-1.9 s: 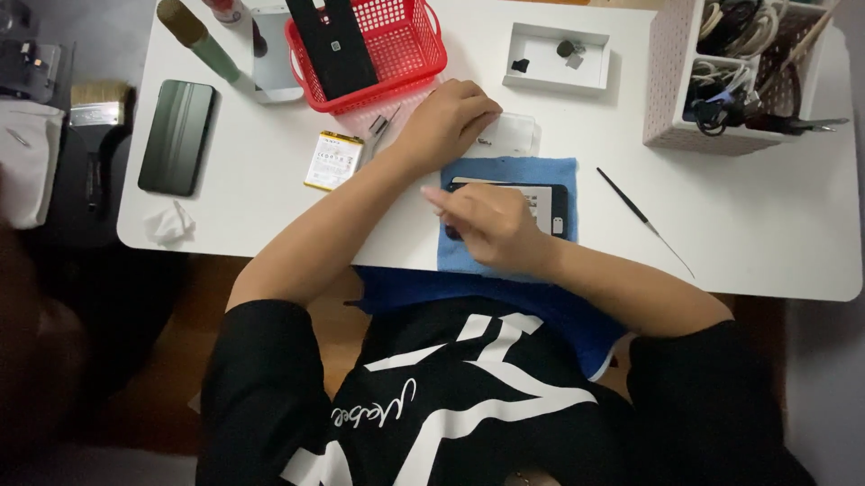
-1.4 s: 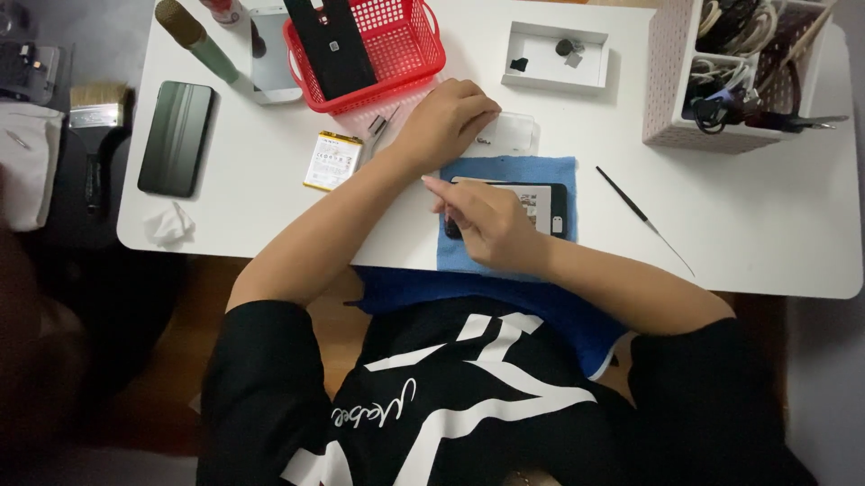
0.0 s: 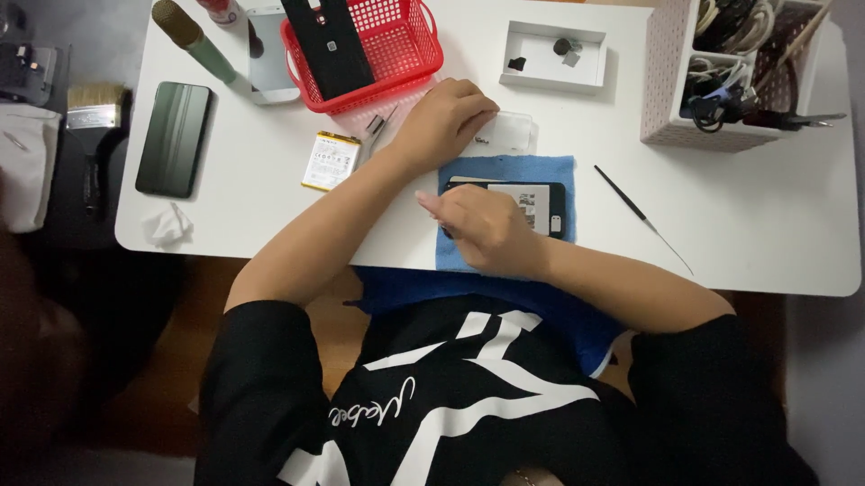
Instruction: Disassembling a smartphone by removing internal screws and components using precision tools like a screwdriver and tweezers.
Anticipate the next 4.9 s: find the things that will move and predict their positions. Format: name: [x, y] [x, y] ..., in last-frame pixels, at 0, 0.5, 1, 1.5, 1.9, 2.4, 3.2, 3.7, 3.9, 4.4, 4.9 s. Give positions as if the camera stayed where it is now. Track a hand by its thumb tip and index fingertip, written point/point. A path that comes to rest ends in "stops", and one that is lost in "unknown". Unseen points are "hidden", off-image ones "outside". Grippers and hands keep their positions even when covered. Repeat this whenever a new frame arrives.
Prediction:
red precision screwdriver: hidden hidden hidden hidden hidden hidden [455, 205] [473, 188] [474, 176] hidden hidden
right hand: [456, 211]/[423, 197] [436, 224]/[422, 209] [443, 218]/[425, 207] [433, 224]/[423, 212] [429, 234]/[424, 218] [432, 230]/[425, 214] [455, 203]/[449, 169] [468, 177]/[458, 156] [470, 171]/[462, 161] [465, 179]/[459, 167] [465, 180]/[457, 167]

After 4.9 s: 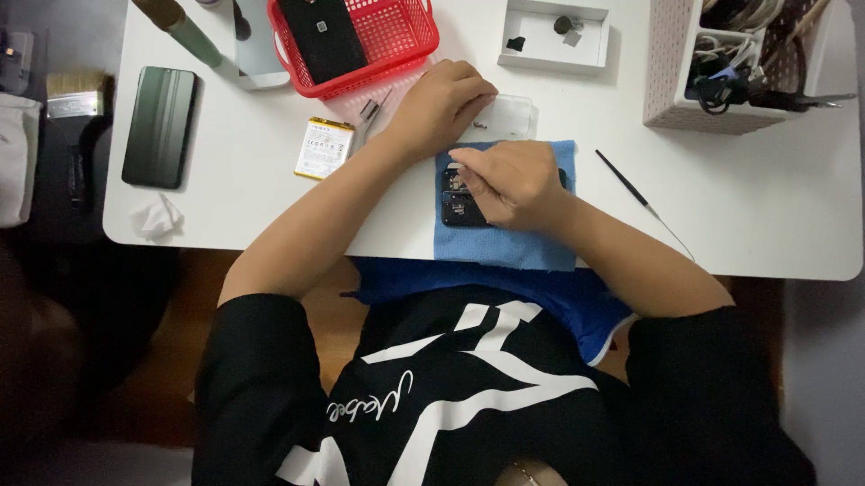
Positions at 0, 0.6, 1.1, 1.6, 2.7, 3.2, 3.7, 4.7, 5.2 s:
red precision screwdriver: hidden hidden [500, 198] [512, 196] [512, 194] [513, 201] [510, 196] [505, 185] [556, 163]
right hand: [464, 166]/[455, 153] [480, 192]/[480, 175] [495, 200]/[500, 182] [500, 197]/[507, 171] [510, 202]/[510, 182] [510, 206]/[513, 184] [501, 204]/[502, 187] [508, 186]/[501, 159] [556, 164]/[551, 137]

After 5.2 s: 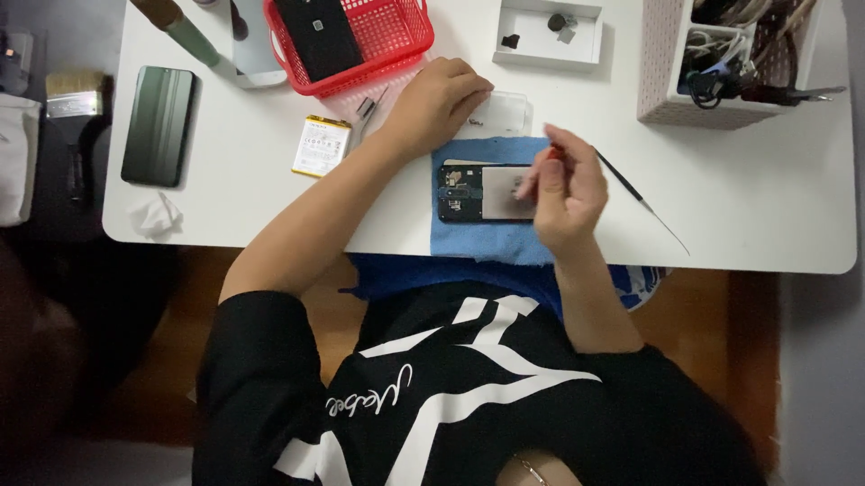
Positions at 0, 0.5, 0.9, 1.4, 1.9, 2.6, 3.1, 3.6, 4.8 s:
red precision screwdriver: [549, 159] [602, 153] [597, 150] [594, 155] [595, 153] [597, 162] [597, 163] [597, 165] hidden
metal tweezers with small cylindrical attachment: [364, 119] [364, 119] [364, 119] [364, 119] [355, 131] [419, 178] [417, 182] [426, 186] [417, 181]
left hand: [484, 92]/[488, 86] [429, 89]/[419, 86] [325, 201]/[318, 200] [339, 177]/[331, 193] [330, 194]/[321, 196] [372, 209]/[366, 221] [369, 217]/[362, 231] [381, 221]/[372, 231] [373, 216]/[371, 226]
right hand: [549, 161]/[543, 134] [599, 161]/[603, 122] [598, 162]/[594, 125] [595, 164]/[589, 130] [597, 163]/[589, 129] [594, 165]/[587, 130] [593, 164]/[586, 132] [594, 164]/[587, 132] [593, 166]/[583, 138]

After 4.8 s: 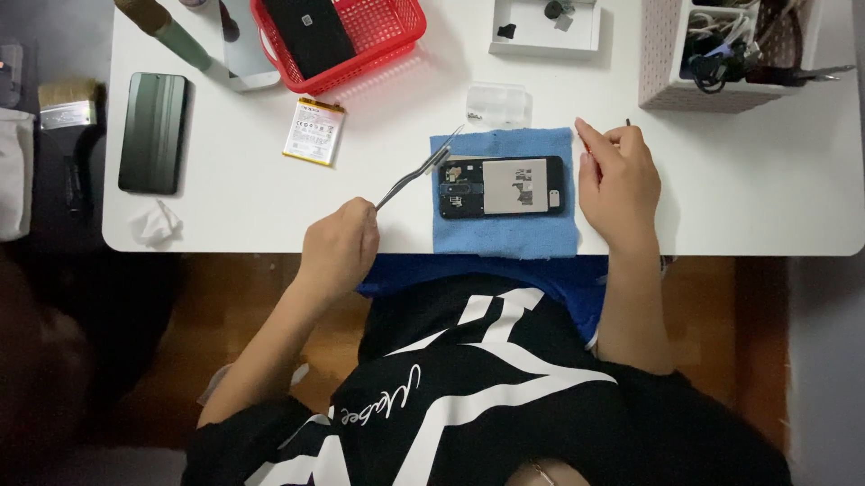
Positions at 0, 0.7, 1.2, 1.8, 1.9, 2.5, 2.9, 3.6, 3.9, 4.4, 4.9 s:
metal tweezers with small cylindrical attachment: [411, 178] [442, 172] [448, 178] [454, 181] [453, 182] [454, 185] [456, 186] [458, 199] [452, 195] [453, 198] [451, 202]
left hand: [370, 215]/[368, 224] [387, 221]/[404, 240] [395, 224]/[412, 241] [408, 229]/[421, 247] [404, 230]/[420, 244] [406, 231]/[424, 246] [412, 226]/[429, 251] [445, 229]/[459, 212] [444, 206]/[459, 189] [446, 210]/[459, 192] [444, 213]/[454, 195]
right hand: [591, 155]/[580, 126] [467, 168]/[465, 154] [481, 167]/[467, 131] [490, 165]/[482, 147] [489, 164]/[479, 148] [493, 170]/[479, 150] [488, 178]/[484, 155] [478, 189]/[471, 171] [474, 184]/[469, 171] [469, 188]/[464, 181] [459, 200]/[469, 194]

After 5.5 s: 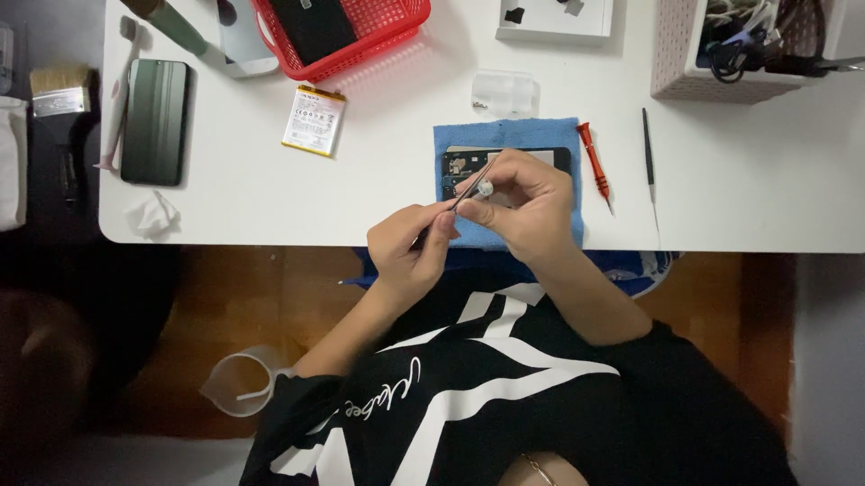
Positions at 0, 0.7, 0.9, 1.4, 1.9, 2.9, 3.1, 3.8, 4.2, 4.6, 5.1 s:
metal tweezers with small cylindrical attachment: [457, 201] [458, 203] [460, 202] [462, 206] [463, 206] [461, 206] [460, 205] [458, 204] [461, 202] [418, 182] [427, 164]
left hand: [451, 213]/[461, 199] [450, 211]/[459, 202] [446, 210]/[459, 216] [451, 212]/[461, 224] [451, 221]/[456, 226] [450, 220]/[456, 227] [448, 219]/[455, 224] [447, 214]/[453, 227] [447, 213]/[457, 206] [413, 191]/[410, 183] [421, 167]/[422, 159]
right hand: [455, 205]/[466, 190] [452, 204]/[472, 197] [452, 204]/[469, 200] [460, 203]/[478, 199] [457, 207]/[479, 202] [460, 205]/[480, 207] [456, 206]/[472, 206] [457, 206]/[463, 194] [459, 199]/[464, 192] [566, 143]/[554, 122] [552, 153]/[541, 148]

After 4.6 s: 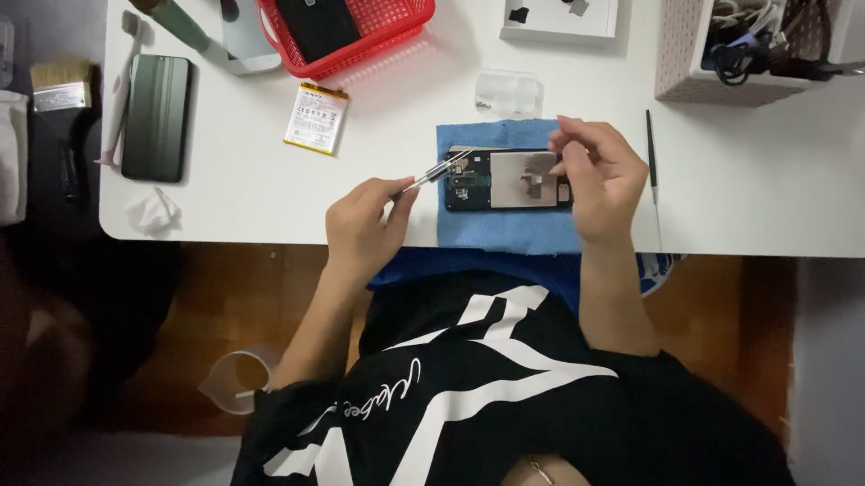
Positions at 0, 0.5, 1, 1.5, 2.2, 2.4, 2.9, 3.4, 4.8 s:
metal tweezers with small cylindrical attachment: [420, 181] [430, 163] [428, 160] [429, 157] [430, 164] [422, 154] [491, 185] [516, 184] [514, 160]
left hand: [415, 191]/[413, 182] [424, 166]/[425, 158] [421, 161]/[423, 153] [422, 161]/[420, 157] [424, 167]/[423, 161] [415, 160]/[413, 155] [478, 219]/[491, 181] [500, 243]/[505, 218] [472, 199]/[468, 178]
right hand: [570, 144]/[558, 122] [556, 153]/[544, 149] [553, 153]/[541, 151] [552, 153]/[539, 152] [548, 154]/[537, 152] [548, 154]/[537, 152] [495, 196]/[483, 219] [519, 192]/[515, 209] [520, 154]/[517, 158]

